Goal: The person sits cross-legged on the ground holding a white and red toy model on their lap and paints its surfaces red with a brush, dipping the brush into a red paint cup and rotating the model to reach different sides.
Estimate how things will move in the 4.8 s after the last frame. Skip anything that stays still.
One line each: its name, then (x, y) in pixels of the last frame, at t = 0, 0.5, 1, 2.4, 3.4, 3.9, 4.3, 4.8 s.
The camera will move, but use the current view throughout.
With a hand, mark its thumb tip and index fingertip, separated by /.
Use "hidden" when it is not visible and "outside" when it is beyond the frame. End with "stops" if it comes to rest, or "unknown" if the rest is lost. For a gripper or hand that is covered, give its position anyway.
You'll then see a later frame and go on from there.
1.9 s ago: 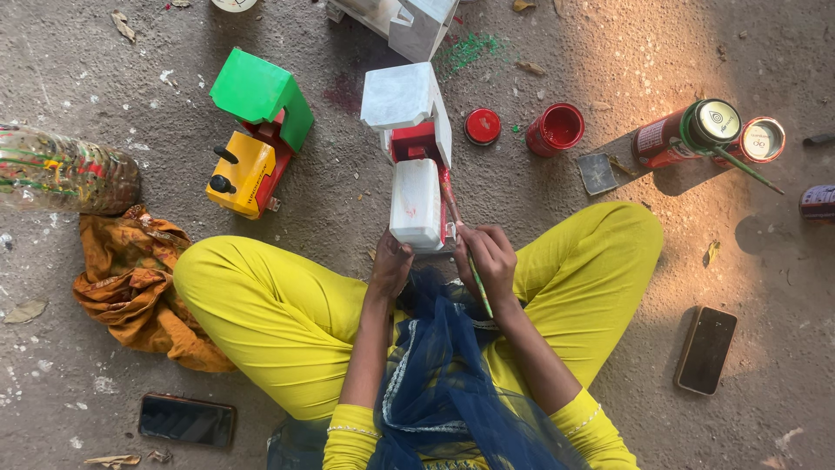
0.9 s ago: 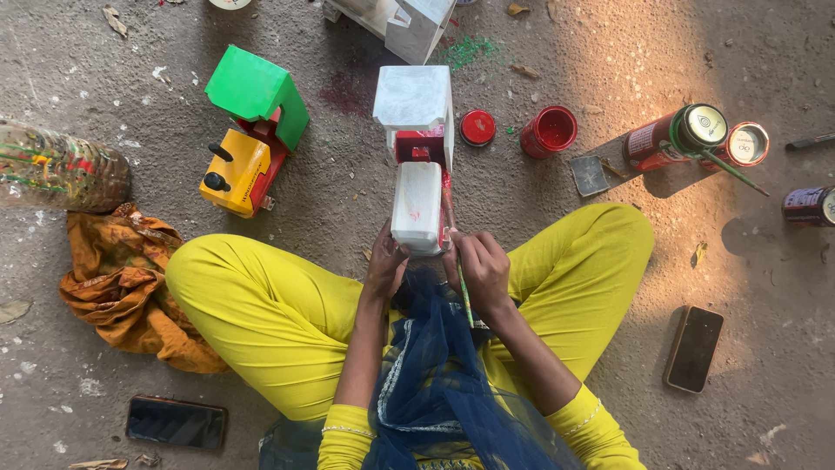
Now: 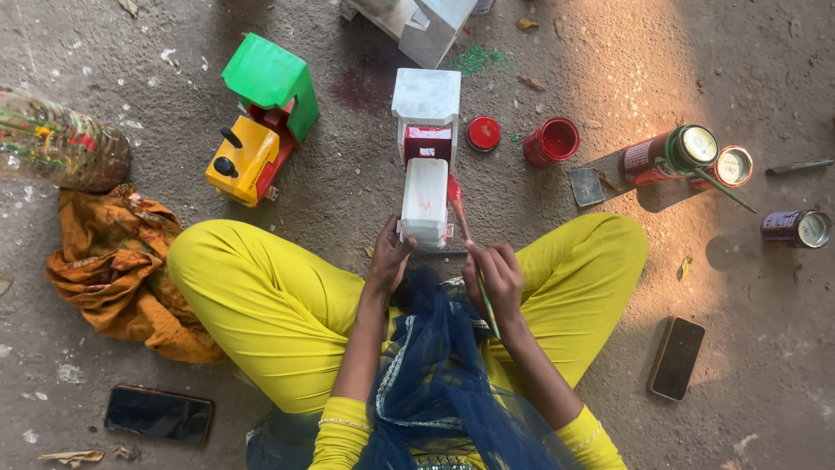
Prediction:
white and red wooden toy train engine: (425, 157) (427, 151) (453, 140) (484, 207) (484, 202) (485, 195) (482, 190) (468, 183)
green-handled paintbrush with red tip: (474, 258) (498, 261) (529, 264) (548, 274) (559, 260) (552, 263) stops
left hand: (421, 231)/(419, 198) (425, 232)/(412, 194) (429, 256)/(415, 202) (428, 296)/(409, 220) (427, 299)/(406, 229) (428, 296)/(405, 223) (426, 288)/(409, 217) (424, 285)/(415, 217)
right hand: (471, 258)/(469, 244) (498, 266)/(508, 246) (530, 284)/(535, 269) (546, 279)/(546, 274) (564, 278)/(563, 261) (557, 276)/(554, 259) stops

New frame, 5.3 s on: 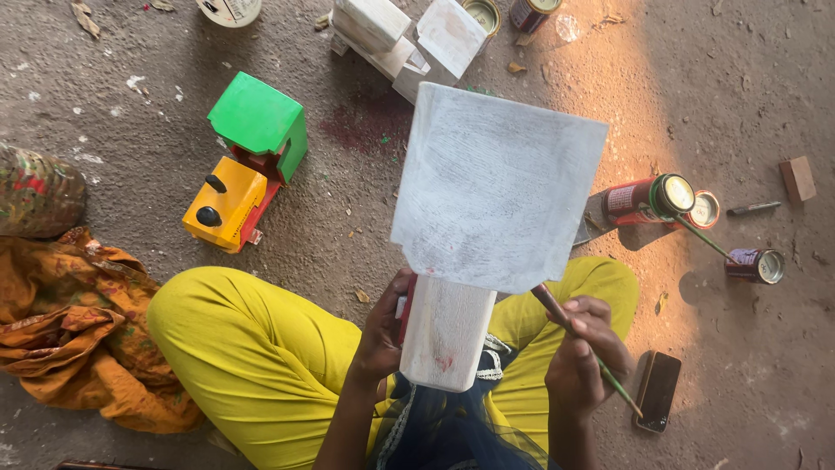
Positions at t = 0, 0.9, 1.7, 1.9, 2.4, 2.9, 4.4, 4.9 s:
white and red wooden toy train engine: (478, 244) (468, 237) (462, 238) (464, 242) (407, 231) (382, 195) (365, 186) (359, 185)
green-handled paintbrush with red tip: (574, 332) (563, 334) (574, 339) (575, 342) (573, 367) (554, 340) (509, 326) (495, 241)
left hand: (436, 353)/(426, 283) (433, 357)/(419, 273) (419, 359)/(403, 278) (416, 360)/(402, 280) (367, 318)/(400, 268) (376, 304)/(375, 257) (365, 296)/(362, 251) (361, 313)/(353, 257)
right hand: (581, 346)/(573, 324) (569, 347)/(566, 327) (579, 359)/(575, 337) (580, 364)/(578, 341) (595, 406)/(591, 384) (567, 403)/(576, 373) (507, 342)/(514, 339) (490, 239)/(490, 226)

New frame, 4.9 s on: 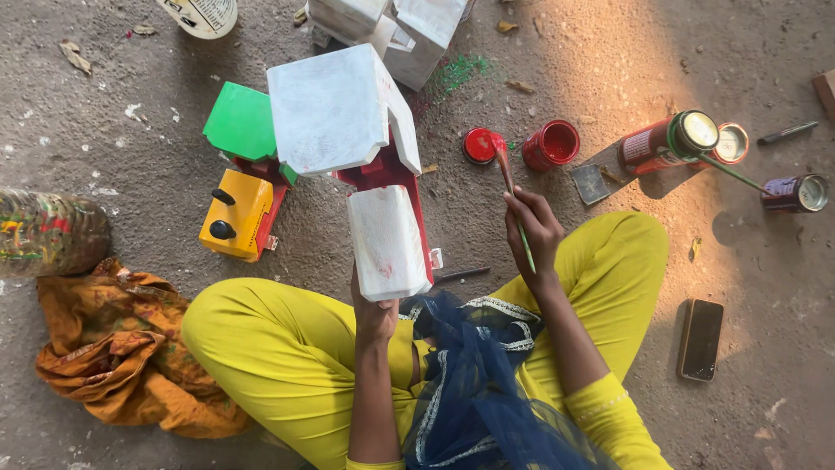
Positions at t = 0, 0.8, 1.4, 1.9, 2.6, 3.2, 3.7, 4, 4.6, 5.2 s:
white and red wooden toy train engine: (369, 171) (377, 170) (380, 168) (384, 169) (379, 174) (378, 176) (380, 178) (385, 176) (386, 174) (394, 167)
green-handled paintbrush with red tip: (514, 206) (514, 207) (513, 228) (556, 294) (480, 286) (470, 282) (478, 282) (489, 280) (498, 281) (507, 297)
left hand: (391, 297)/(374, 244) (399, 294)/(381, 239) (400, 293)/(381, 239) (402, 296)/(383, 239) (402, 304)/(384, 243) (406, 297)/(384, 240) (410, 289)/(386, 238) (414, 287)/(391, 241) (415, 291)/(391, 238) (404, 301)/(389, 236)
right hand: (509, 205)/(507, 191) (508, 205)/(506, 192) (509, 227)/(506, 216) (556, 305)/(562, 297) (480, 292)/(485, 287) (467, 286)/(466, 276) (472, 279)/(477, 272) (478, 273)/(483, 266) (488, 274)/(494, 267) (515, 309)/(509, 307)

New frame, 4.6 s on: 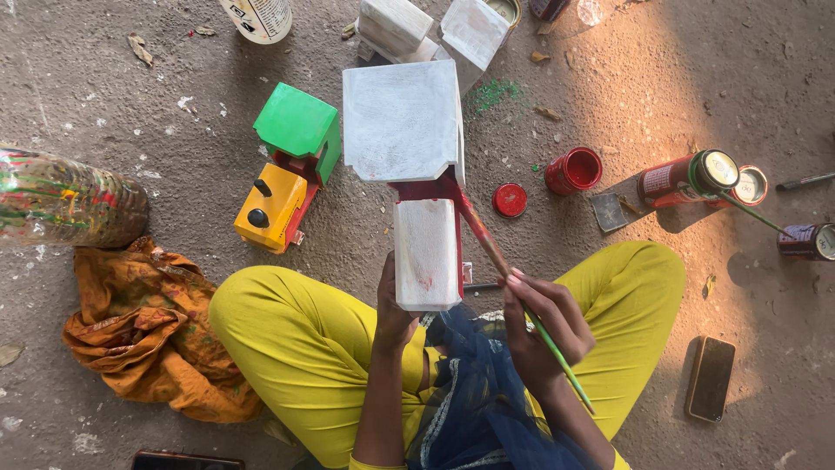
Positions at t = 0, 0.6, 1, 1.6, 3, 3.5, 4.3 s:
white and red wooden toy train engine: (415, 184) (424, 177) (442, 171) (453, 172) (475, 195) (445, 181) (393, 136)
green-handled paintbrush with red tip: (518, 294) (524, 312) (535, 305) (543, 298) (528, 298) (522, 304) (590, 264)
left hand: (432, 299)/(412, 245) (422, 306)/(411, 244) (424, 308)/(412, 241) (430, 314)/(419, 245) (442, 314)/(421, 250) (380, 301)/(379, 235) (373, 255)/(364, 207)
right hand: (509, 286)/(516, 279) (530, 324)/(526, 321) (537, 316)/(532, 314) (547, 310)/(537, 307) (525, 305)/(514, 303) (517, 313)/(514, 311) (584, 261)/(591, 250)

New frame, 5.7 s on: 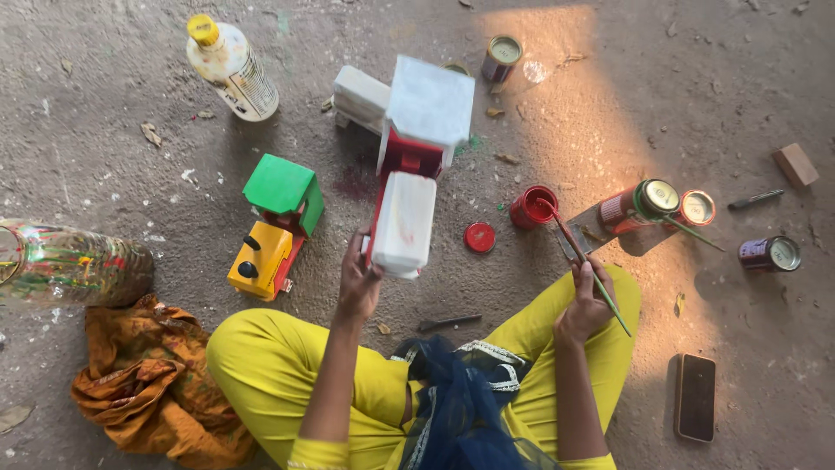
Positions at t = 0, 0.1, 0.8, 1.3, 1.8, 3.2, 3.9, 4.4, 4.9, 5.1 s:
white and red wooden toy train engine: (415, 166) (417, 153) (439, 187) (434, 183) (434, 175) (444, 188) (447, 189) (450, 193) stops
green-handled paintbrush with red tip: (586, 265) (589, 264) (576, 265) (585, 268) (604, 274) (583, 254) (557, 237) (551, 237) (544, 242) (550, 248)
left hand: (377, 270)/(376, 225) (375, 255)/(380, 213) (375, 280)/(393, 230) (382, 274)/(390, 231) (401, 265)/(395, 225) (425, 304)/(402, 237) (419, 309)/(399, 238) stops
right hand: (588, 262)/(591, 254) (594, 263)/(595, 255) (576, 262)/(579, 258) (590, 266)/(592, 260) (620, 278)/(615, 270) (570, 246)/(570, 240) (528, 234)/(521, 222) (524, 234)/(512, 220) (516, 237)/(501, 225) (519, 243)/(508, 234)

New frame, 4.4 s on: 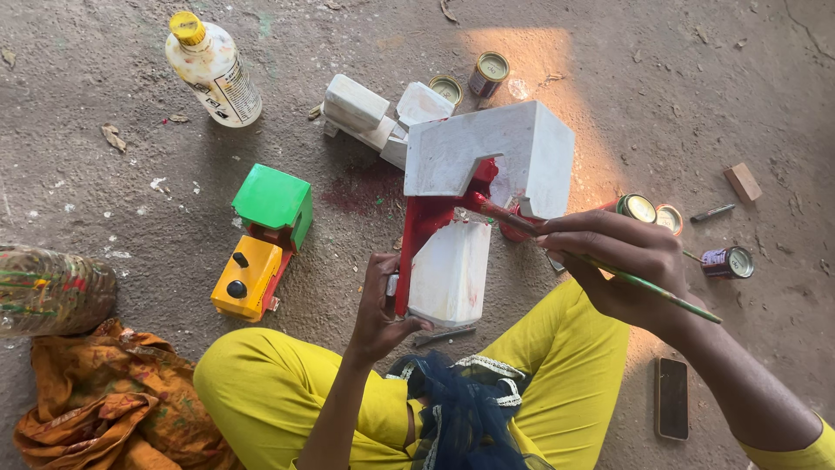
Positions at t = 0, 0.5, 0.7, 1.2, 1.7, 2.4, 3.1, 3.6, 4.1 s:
white and red wooden toy train engine: (463, 209) (462, 212) (462, 212) (451, 215) (450, 215) (448, 217) (454, 215) (459, 217) (454, 206)
green-handled paintbrush with red tip: (584, 256) (580, 261) (589, 268) (570, 280) (570, 281) (560, 289) (576, 290) (581, 318) (620, 341)
left hand: (434, 331)/(408, 256) (435, 332)/(408, 256) (433, 335)/(408, 256) (420, 338)/(396, 264) (419, 339)/(395, 266) (414, 342)/(393, 266) (422, 342)/(397, 266) (429, 339)/(401, 264) (423, 335)/(402, 257)
right hand: (554, 252)/(545, 239) (549, 256)/(536, 245) (556, 263)/(546, 254) (537, 267)/(529, 261) (536, 269)/(527, 260) (530, 281)/(516, 266) (548, 277)/(534, 268) (566, 316)/(552, 298) (608, 337)/(605, 331)

